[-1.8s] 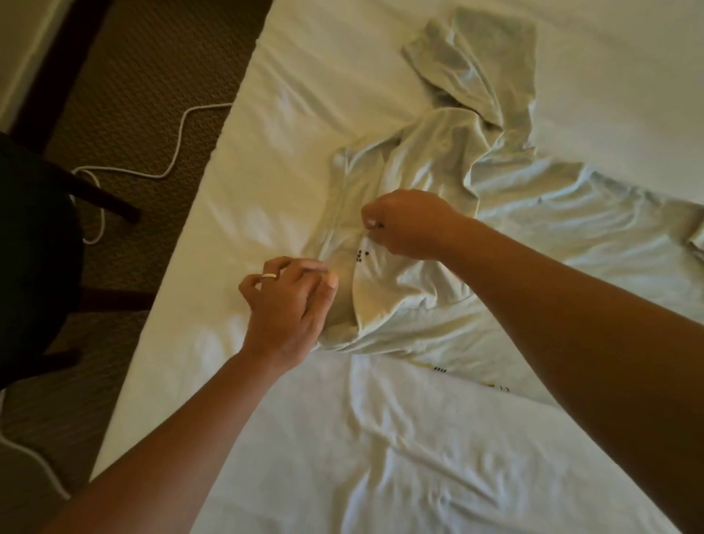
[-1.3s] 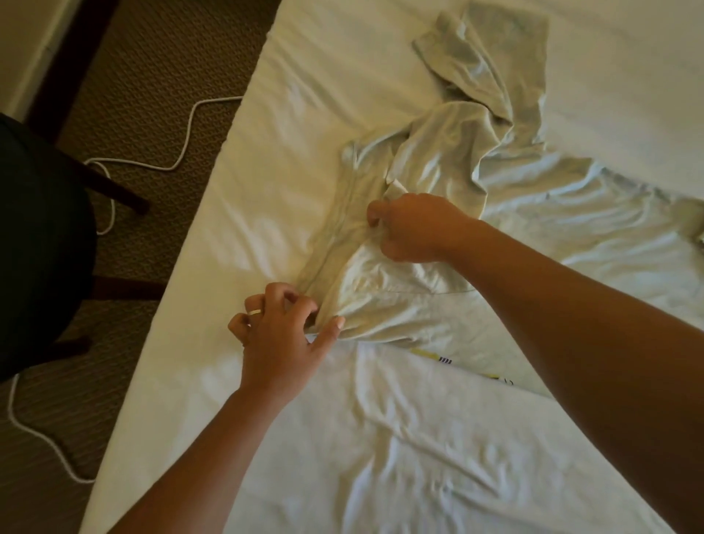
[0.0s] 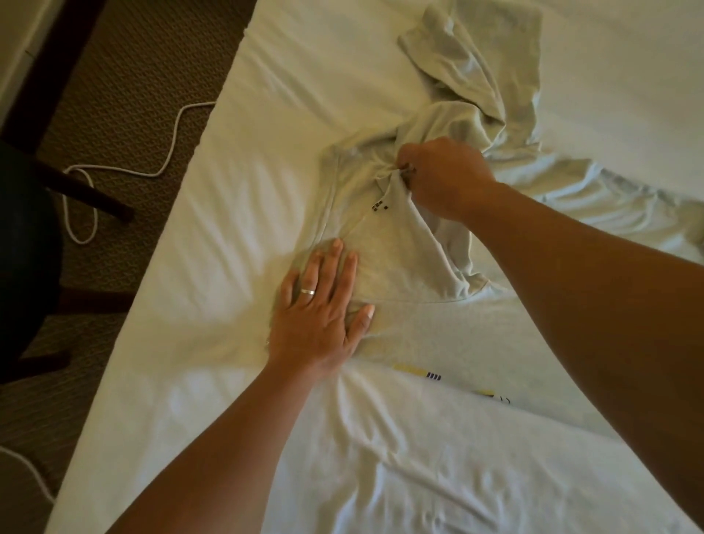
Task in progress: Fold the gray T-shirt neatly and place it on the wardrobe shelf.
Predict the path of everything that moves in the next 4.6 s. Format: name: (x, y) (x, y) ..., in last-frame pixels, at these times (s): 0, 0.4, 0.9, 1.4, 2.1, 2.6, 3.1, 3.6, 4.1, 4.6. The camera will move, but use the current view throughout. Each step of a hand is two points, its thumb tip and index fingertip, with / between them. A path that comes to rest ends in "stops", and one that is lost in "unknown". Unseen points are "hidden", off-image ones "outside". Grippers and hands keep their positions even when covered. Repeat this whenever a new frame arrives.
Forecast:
gray long-sleeved T-shirt: (484, 259) (513, 260) (553, 260) (530, 266) (546, 275) (557, 285) (570, 287) (578, 291) (565, 284) (563, 285)
left hand: (364, 305)/(345, 255) (365, 303)/(344, 252) (382, 314)/(389, 253) (407, 315)/(413, 281) (477, 329)/(479, 308) (494, 312)/(486, 302) (489, 346)/(486, 318) (511, 343)/(509, 317) (499, 363)/(497, 328) (499, 361)/(493, 330)
right hand: (408, 164)/(402, 164) (509, 151)/(515, 158) (509, 282)/(522, 309) (513, 209)/(508, 217) (582, 297)/(595, 287) (700, 360)/(694, 356) outside outside outside outside

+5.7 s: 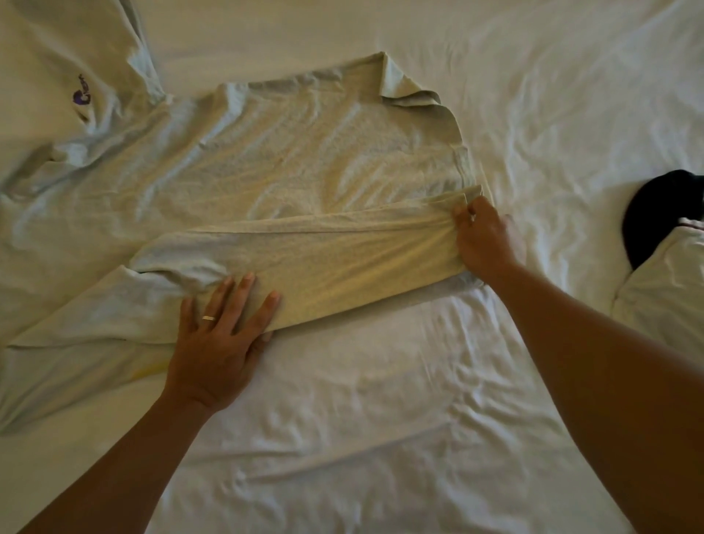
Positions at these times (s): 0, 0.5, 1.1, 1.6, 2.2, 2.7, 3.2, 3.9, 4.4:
gray long-sleeved T-shirt: (242, 220) (246, 220) (215, 214) (207, 221) (210, 232) (163, 244) (164, 245) (230, 229) (245, 232)
left hand: (264, 326)/(266, 289) (281, 342)/(271, 293) (97, 308)/(88, 298) (34, 320)/(38, 347) (20, 337)/(9, 358) outside outside (162, 377)/(162, 313) (126, 376)/(157, 325)
right hand: (462, 202)/(465, 215) (380, 253)/(395, 208) (196, 219)/(204, 229) (166, 209)/(185, 223) (155, 346)/(144, 337) (41, 339)/(57, 337) (19, 341)/(35, 318) (381, 314)/(356, 274) (465, 289)/(451, 263)

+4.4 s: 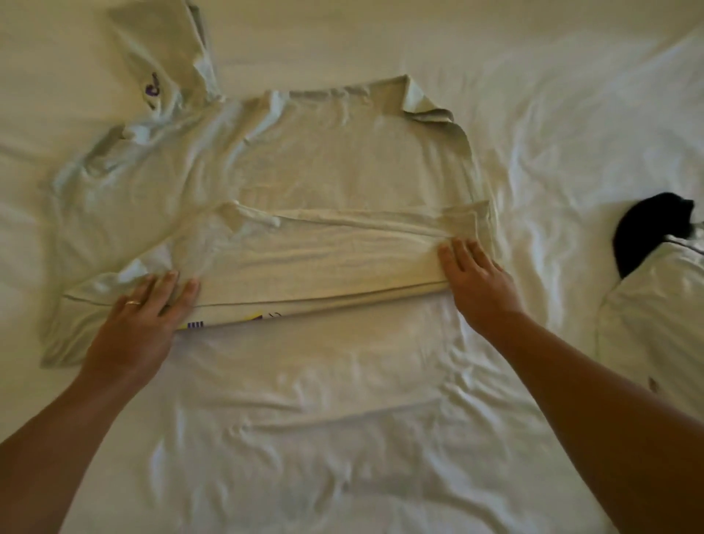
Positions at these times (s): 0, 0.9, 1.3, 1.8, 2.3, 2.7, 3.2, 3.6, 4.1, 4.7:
gray long-sleeved T-shirt: (275, 209) (294, 332) (284, 336) (296, 321) (321, 305) (323, 307) (327, 323) (314, 362) (309, 365) (315, 363)
left hand: (159, 323)/(189, 284) (150, 527)/(157, 469) (122, 455)/(114, 454) (183, 387)/(176, 379) (292, 244)/(287, 225) (254, 220)/(253, 198) (216, 245)/(218, 243) (229, 346)/(229, 356) (253, 380)/(240, 382) (340, 332)/(311, 290)
right hand: (464, 280)/(453, 258) (350, 450)/(341, 410) (256, 443)/(244, 416) (351, 327)/(346, 320) (473, 197)/(478, 163) (447, 184)/(435, 168) (492, 211)/(480, 210) (521, 306)/(512, 305) (517, 337)/(504, 328) (409, 306)/(415, 265)

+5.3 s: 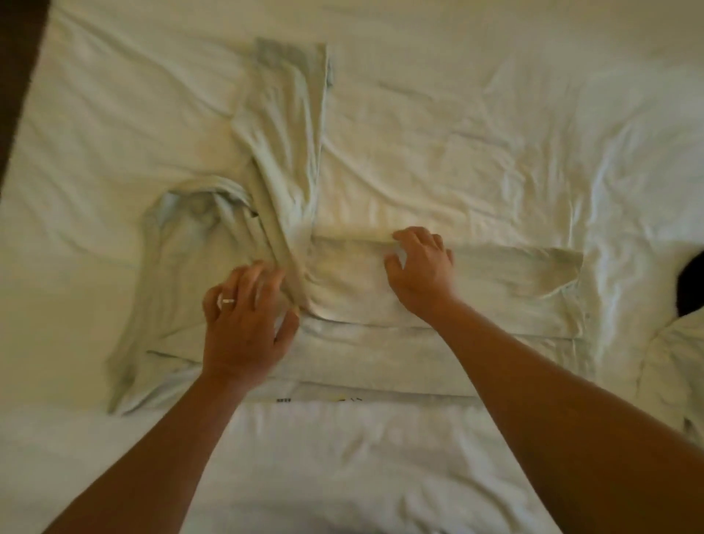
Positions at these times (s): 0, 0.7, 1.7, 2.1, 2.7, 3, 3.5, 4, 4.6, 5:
gray long-sleeved T-shirt: (352, 319) (291, 316) (314, 339) (330, 344) (304, 337) (301, 324) (284, 316) (302, 315) (303, 319) (304, 337)
left hand: (289, 308)/(274, 274) (173, 322)/(162, 272) (130, 381)/(148, 343) (148, 370)/(154, 330) (128, 309)/(134, 284) (136, 276)/(145, 245) (126, 244)/(146, 233) (153, 211)/(148, 214) (184, 267)/(186, 218) (192, 313)/(198, 279)
right hand: (390, 256)/(394, 237) (220, 284)/(221, 299) (155, 480)/(138, 486) (149, 412)/(180, 405) (151, 329)/(181, 329) (172, 286)/(175, 281) (152, 288)/(165, 296) (267, 238)/(264, 234) (185, 360)/(226, 302) (144, 433)/(186, 442)

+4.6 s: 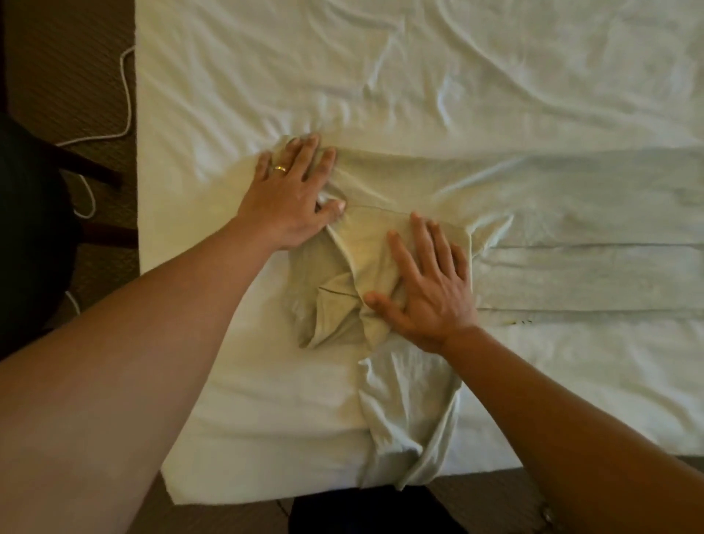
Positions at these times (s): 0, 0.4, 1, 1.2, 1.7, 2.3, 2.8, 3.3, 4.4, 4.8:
gray long-sleeved T-shirt: (489, 242) (514, 256) (549, 264) (546, 259) (531, 250) (531, 244) (540, 235) (537, 242) (537, 240) (533, 245)
left hand: (341, 201)/(330, 148) (376, 244)/(367, 211) (427, 243)/(377, 243) (421, 218)/(387, 232) (419, 235)/(413, 242) (474, 204)/(461, 221) (535, 200)/(504, 180) (511, 217)/(478, 174) (480, 222)/(464, 191) (364, 222)/(361, 213)
right hand: (369, 293)/(390, 234) (355, 363)/(389, 369) (568, 265)/(563, 273) (598, 251)/(594, 246) (495, 353)/(490, 354) outside outside outside (585, 242)/(600, 194) (454, 277)/(458, 276)

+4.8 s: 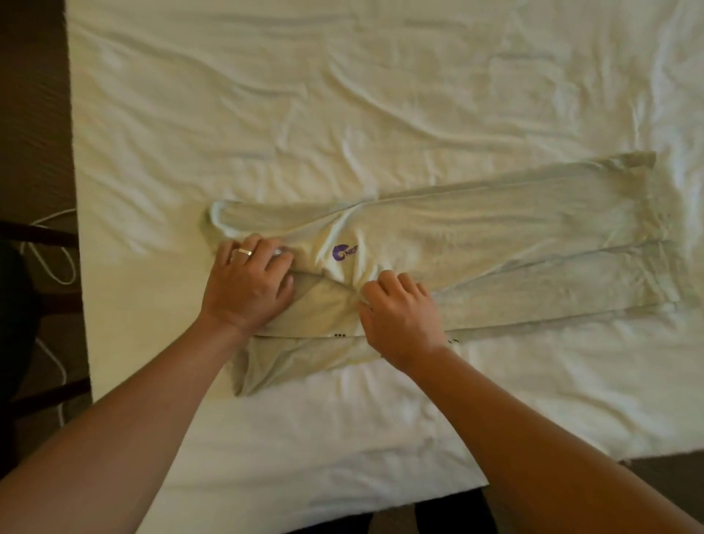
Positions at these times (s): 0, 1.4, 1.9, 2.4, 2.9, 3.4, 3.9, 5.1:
gray long-sleeved T-shirt: (440, 270) (433, 270) (436, 268) (436, 268) (381, 272) (333, 267) (331, 285) (336, 281)
left hand: (284, 268)/(281, 259) (389, 271)/(390, 246) (519, 284)/(481, 240) (531, 253)/(491, 222) (408, 243)/(406, 241) (264, 269)/(265, 247) (240, 328)/(227, 317) (289, 254)/(254, 213)
right hand: (375, 307)/(376, 306) (537, 246)/(543, 231) (622, 222)/(657, 220) (625, 216)/(641, 210) (471, 234)/(478, 212) (359, 265)/(374, 218) (347, 291)/(358, 239) (387, 237)/(383, 204)

